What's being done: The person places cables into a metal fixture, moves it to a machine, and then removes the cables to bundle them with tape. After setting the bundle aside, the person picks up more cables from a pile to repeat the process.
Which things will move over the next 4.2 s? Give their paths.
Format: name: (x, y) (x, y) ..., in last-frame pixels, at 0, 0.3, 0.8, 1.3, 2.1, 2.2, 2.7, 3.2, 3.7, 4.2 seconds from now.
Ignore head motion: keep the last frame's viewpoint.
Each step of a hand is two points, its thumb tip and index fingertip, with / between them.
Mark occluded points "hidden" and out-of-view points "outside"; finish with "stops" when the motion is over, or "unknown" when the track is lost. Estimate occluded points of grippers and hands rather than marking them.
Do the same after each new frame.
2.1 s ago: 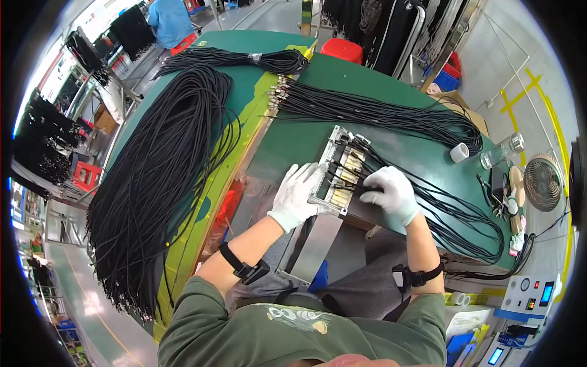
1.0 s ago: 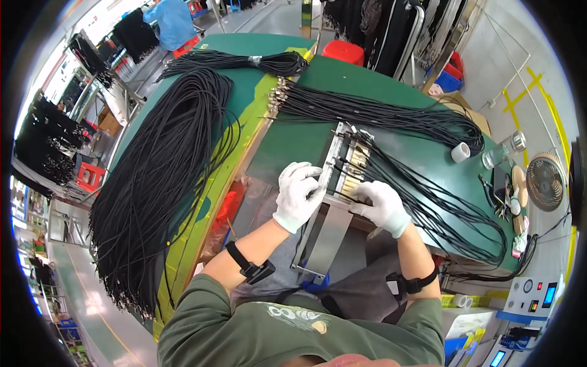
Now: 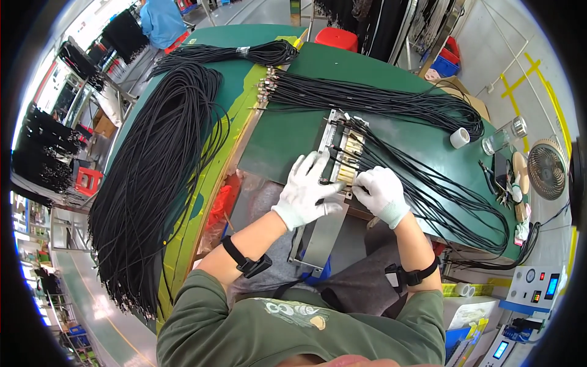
black cable: hidden (405, 187) (396, 199) (390, 198) (398, 192) (399, 192) (399, 193) hidden hidden hidden
black cable: hidden hidden hidden hidden hidden hidden hidden (405, 180) (401, 181) (386, 194)
left hand: (338, 197)/(339, 181) (337, 196)/(339, 181) (327, 178)/(318, 175) (327, 181)/(319, 178) (314, 167)/(310, 163) (314, 166)/(312, 162) (324, 175)/(324, 163) (339, 193)/(340, 179) (335, 172)/(327, 168) (338, 182)/(331, 178)
right hand: (355, 190)/(358, 186) (367, 175)/(373, 172) (345, 188)/(352, 182) (334, 194)/(340, 183) (362, 185)/(363, 182) (364, 183)/(366, 181) (363, 183)/(365, 180) (374, 169)/(378, 167) (369, 172)/(371, 168) (341, 192)/(346, 184)

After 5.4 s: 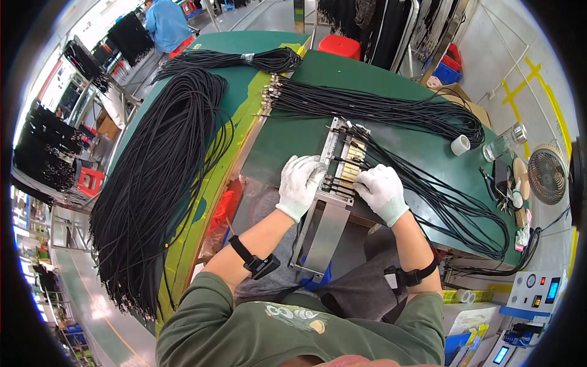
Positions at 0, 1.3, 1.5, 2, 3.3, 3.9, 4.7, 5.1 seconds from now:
black cable: hidden hidden hidden hidden (392, 196) (397, 188) stops
left hand: (325, 173)/(323, 167) (322, 169)/(318, 165) (321, 166)/(317, 161) (318, 164)/(317, 159) (340, 186)/(336, 180) (331, 170)/(323, 170) (320, 160)/(320, 154) (324, 163)/(324, 155)
right hand: (357, 186)/(362, 184) (357, 184)/(360, 181) (362, 181)/(366, 179) (366, 179)/(370, 177) (342, 192)/(346, 184) (359, 177)/(365, 172) (366, 176)/(367, 174) (366, 176)/(368, 175)

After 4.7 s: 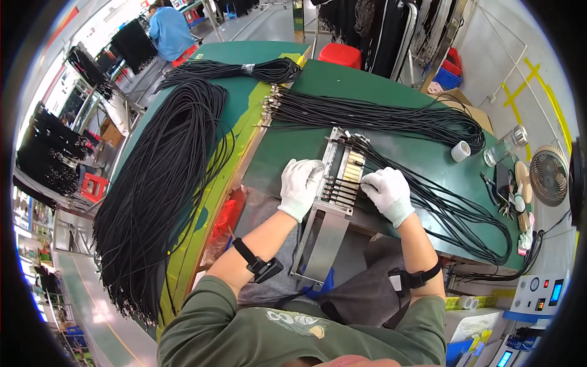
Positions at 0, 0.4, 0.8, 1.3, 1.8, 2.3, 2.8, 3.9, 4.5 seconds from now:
black cable: hidden hidden hidden (395, 188) (392, 190) (378, 191) (390, 175) (388, 169) (386, 168)
left hand: (319, 171)/(318, 164) (323, 174)/(322, 165) (346, 202)/(345, 179) (343, 198)/(345, 179) (335, 179)/(331, 174) (343, 181)/(337, 178) (339, 167)/(334, 165) stops
right hand: (364, 186)/(366, 183) (365, 186)/(367, 184) (361, 187)/(365, 185) (362, 183)/(366, 180) (353, 186)/(359, 179) (347, 186)/(347, 178) (371, 175)/(369, 166) (378, 174)/(378, 168) (377, 173)/(376, 167)

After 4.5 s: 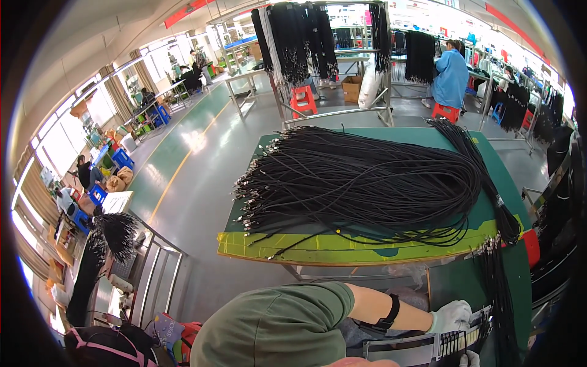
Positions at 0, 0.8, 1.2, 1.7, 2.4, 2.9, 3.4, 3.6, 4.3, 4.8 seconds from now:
left hand: (463, 330)/(463, 324) (461, 317)/(464, 313) (459, 318)/(463, 313) (454, 337)/(462, 332) (438, 346)/(450, 342) (453, 330)/(457, 326) (454, 328)/(456, 323) (456, 324)/(459, 320) (449, 346)/(459, 341) (456, 342)/(456, 336)
right hand: (464, 355)/(467, 351) (461, 360)/(464, 358) (459, 357)/(463, 357) (458, 356)/(461, 355) (476, 358)/(481, 358) (455, 357)/(461, 356) (454, 355)/(458, 353) (452, 358)/(456, 356) (454, 359)/(457, 359) (460, 358)/(466, 356)

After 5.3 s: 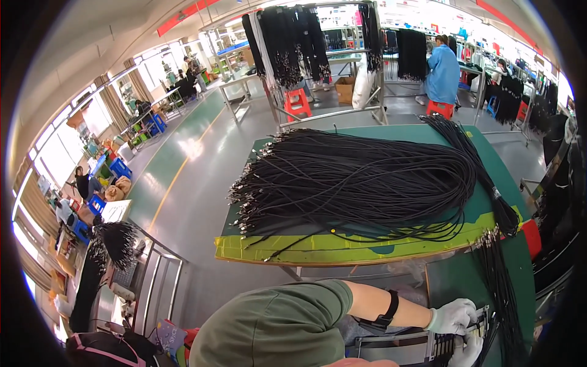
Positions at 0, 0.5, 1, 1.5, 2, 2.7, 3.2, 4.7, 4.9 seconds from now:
left hand: (459, 333)/(459, 328) (463, 325)/(465, 320) (463, 327)/(463, 321) (463, 328)/(462, 321) (463, 328)/(461, 321) (462, 328)/(460, 322) (462, 327)/(460, 321) (449, 339)/(459, 335) (454, 335)/(462, 329)
right hand: (458, 336)/(466, 327) (466, 347)/(472, 342) (465, 349)/(469, 346) (465, 350)/(470, 346) (464, 351)/(470, 346) (462, 351)/(468, 347) (463, 350)/(468, 347) (470, 346)/(474, 345) (470, 348)/(474, 348)

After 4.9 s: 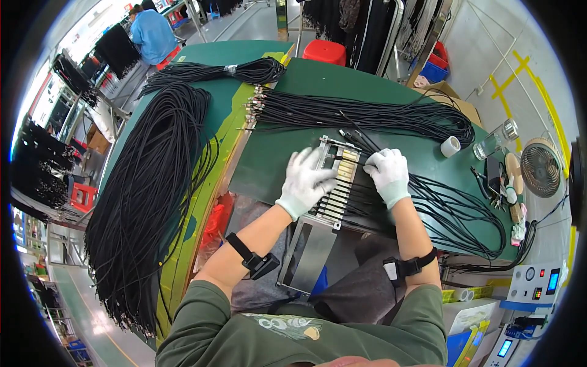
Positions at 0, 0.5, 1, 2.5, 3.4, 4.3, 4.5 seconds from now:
black cable: (394, 174) (382, 190) (386, 186) hidden hidden hidden hidden
black cable: hidden hidden hidden (397, 172) (394, 180) (382, 183) (383, 182)
left hand: (333, 185)/(333, 172) (329, 180)/(325, 176) (320, 171)/(316, 168) (339, 190)/(341, 172) (330, 174)/(324, 168) (331, 170)/(322, 168) (321, 164)/(311, 163)
right hand: (367, 169)/(370, 164) (336, 189)/(339, 180) (349, 180)/(353, 177) (366, 162)/(368, 157) (364, 177)/(366, 169) (356, 180)/(356, 175) (358, 174)/(359, 169)

